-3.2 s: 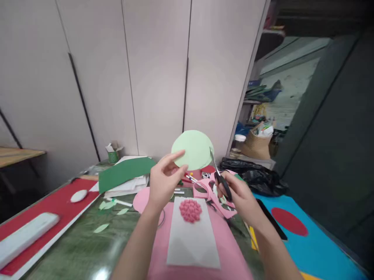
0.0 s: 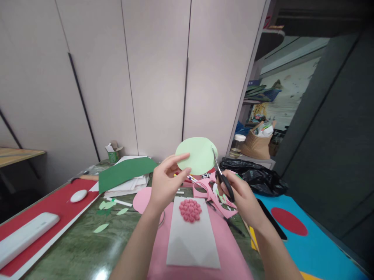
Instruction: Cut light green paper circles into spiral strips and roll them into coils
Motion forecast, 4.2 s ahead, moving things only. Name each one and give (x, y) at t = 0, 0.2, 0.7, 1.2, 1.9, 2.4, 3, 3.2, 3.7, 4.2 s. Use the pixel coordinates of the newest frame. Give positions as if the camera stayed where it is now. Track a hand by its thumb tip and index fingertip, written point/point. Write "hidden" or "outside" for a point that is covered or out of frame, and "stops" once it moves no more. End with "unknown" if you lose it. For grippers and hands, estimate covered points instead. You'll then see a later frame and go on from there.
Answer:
stacked light green paper circles: (196, 156) (195, 156) (194, 155) (195, 154) (193, 156) (192, 158) (187, 158) (190, 160) stops
right hand: (220, 180)/(224, 191) (219, 180)/(224, 192) (219, 181)/(224, 192) (219, 181)/(224, 193) (220, 181)/(226, 194) (224, 183)/(229, 193) (225, 180)/(231, 193) (223, 182)/(229, 194) stops

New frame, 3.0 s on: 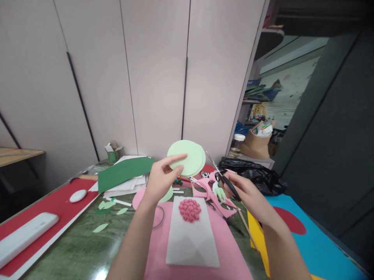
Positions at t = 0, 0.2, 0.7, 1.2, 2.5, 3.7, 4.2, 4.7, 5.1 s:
black-handled scissors: (221, 177) (221, 177) (221, 177) (220, 177) (219, 178) (219, 178) (220, 179) (238, 184) (240, 178)
right hand: (224, 180)/(230, 192) (222, 181)/(228, 193) (222, 181)/(227, 193) (221, 181)/(227, 194) (220, 183)/(226, 194) (220, 183)/(227, 194) (221, 181)/(228, 194) (236, 189)/(240, 190) (239, 180)/(242, 180)

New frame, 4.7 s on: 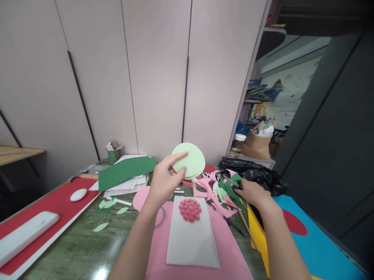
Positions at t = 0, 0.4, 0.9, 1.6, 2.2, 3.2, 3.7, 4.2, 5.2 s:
black-handled scissors: (238, 184) (241, 178) (229, 180) (220, 181) (222, 181) (223, 182) (221, 180) stops
left hand: (183, 167)/(187, 154) (184, 168)/(187, 152) (183, 165)/(182, 148) (190, 169)/(188, 151) (190, 172)/(191, 154) (188, 174)/(190, 156) (192, 169)/(190, 154) (193, 172)/(192, 156) (189, 169)/(191, 161)
right hand: (237, 189)/(241, 190) (240, 180)/(243, 180) (233, 185)/(224, 192) (219, 183)/(218, 192) (221, 184)/(220, 193) (225, 186)/(228, 198) (221, 183)/(226, 195) (218, 183)/(224, 194) (219, 183)/(223, 193)

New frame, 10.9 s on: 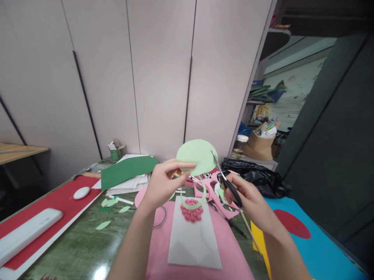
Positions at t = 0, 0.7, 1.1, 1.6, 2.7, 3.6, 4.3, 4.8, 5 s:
left hand: (189, 172)/(195, 167) (193, 171)/(194, 160) (192, 172)/(194, 160) (191, 170)/(193, 160) (192, 171)/(193, 157) (187, 167)/(190, 161) (191, 169)/(190, 155) stops

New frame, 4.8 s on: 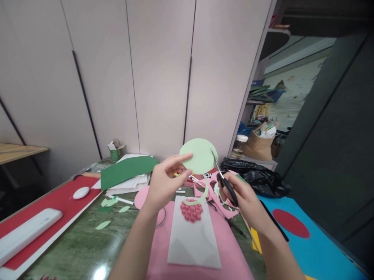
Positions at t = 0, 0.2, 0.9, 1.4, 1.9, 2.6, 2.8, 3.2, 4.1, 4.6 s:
left hand: (191, 170)/(191, 156) (190, 170)/(192, 156) (191, 167)/(188, 154) (192, 171)/(192, 158) (190, 169)/(191, 157) (185, 165)/(187, 157) (189, 167)/(186, 150) (192, 170)/(191, 154) (189, 168)/(189, 155) (186, 166)/(188, 156)

